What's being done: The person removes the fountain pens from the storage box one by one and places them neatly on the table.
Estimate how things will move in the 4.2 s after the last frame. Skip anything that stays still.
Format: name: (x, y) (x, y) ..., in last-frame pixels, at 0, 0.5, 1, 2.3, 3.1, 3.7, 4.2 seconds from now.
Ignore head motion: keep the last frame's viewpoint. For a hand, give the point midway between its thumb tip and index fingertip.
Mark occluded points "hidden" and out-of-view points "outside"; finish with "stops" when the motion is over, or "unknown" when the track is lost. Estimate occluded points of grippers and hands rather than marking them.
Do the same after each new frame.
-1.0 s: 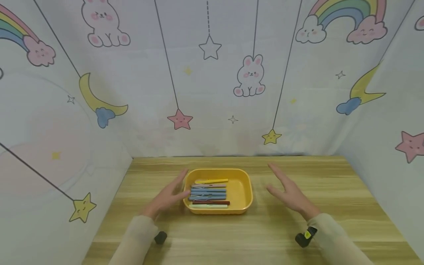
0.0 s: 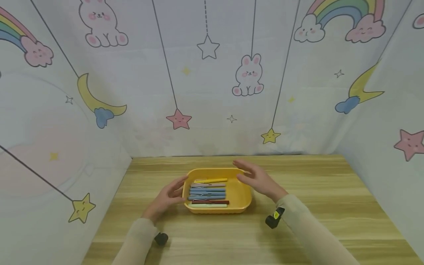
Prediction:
right hand: (231, 167) (220, 170) (215, 174) (213, 178) (216, 180) stops

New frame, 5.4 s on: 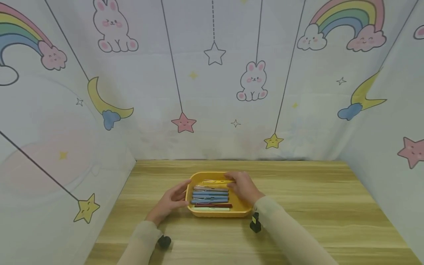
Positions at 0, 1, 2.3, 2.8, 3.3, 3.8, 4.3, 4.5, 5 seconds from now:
yellow fountain pen: (219, 181) (219, 179) (228, 177) (240, 174) (259, 169) (270, 171) (276, 178) (277, 180) (278, 181)
right hand: (221, 179) (222, 177) (230, 174) (243, 173) (260, 168) (270, 169) (276, 176) (277, 177) (278, 179)

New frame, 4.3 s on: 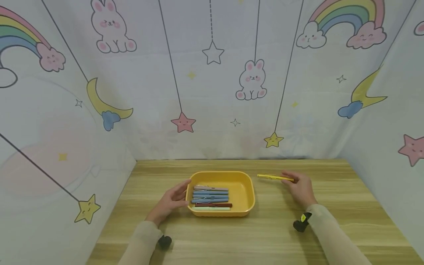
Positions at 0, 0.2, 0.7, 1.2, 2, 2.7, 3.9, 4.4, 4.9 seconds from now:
right hand: (277, 175) (277, 176) (279, 178) (279, 177) (279, 175) (261, 168) (223, 175) (216, 178) (214, 184)

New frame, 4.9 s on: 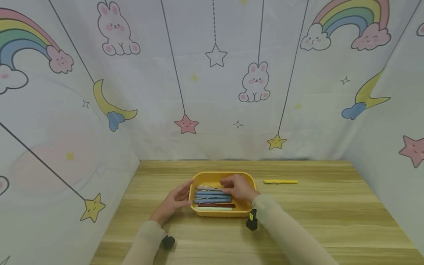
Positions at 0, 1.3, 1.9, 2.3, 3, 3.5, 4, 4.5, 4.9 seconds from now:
pale pink fountain pen: (215, 188) (216, 190) (217, 190) (218, 189) (218, 183) (219, 184) (221, 182) (223, 181) (227, 180)
right hand: (217, 185) (217, 189) (217, 188) (218, 188) (219, 185) (220, 182) (223, 180) (226, 178) (230, 178)

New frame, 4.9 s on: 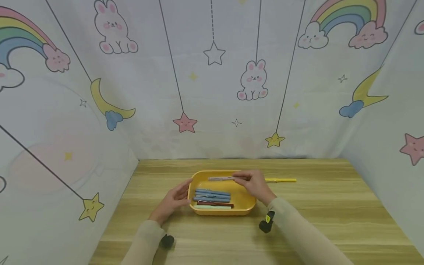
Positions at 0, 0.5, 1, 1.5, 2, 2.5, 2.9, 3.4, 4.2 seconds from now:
pale pink fountain pen: (226, 178) (232, 176) (241, 176) (256, 172) (268, 173) (274, 178) (277, 185) (279, 189) (281, 188)
right hand: (229, 177) (235, 176) (244, 174) (259, 171) (269, 172) (276, 177) (279, 184) stops

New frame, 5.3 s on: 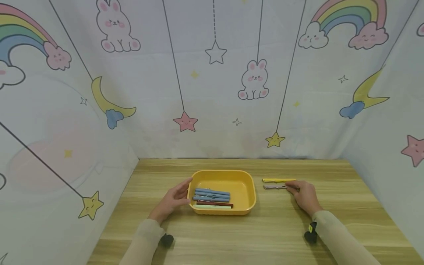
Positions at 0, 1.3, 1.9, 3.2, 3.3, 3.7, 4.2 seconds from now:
right hand: (281, 184) (257, 173) (241, 172) (218, 182) (217, 184) (217, 187) (218, 189)

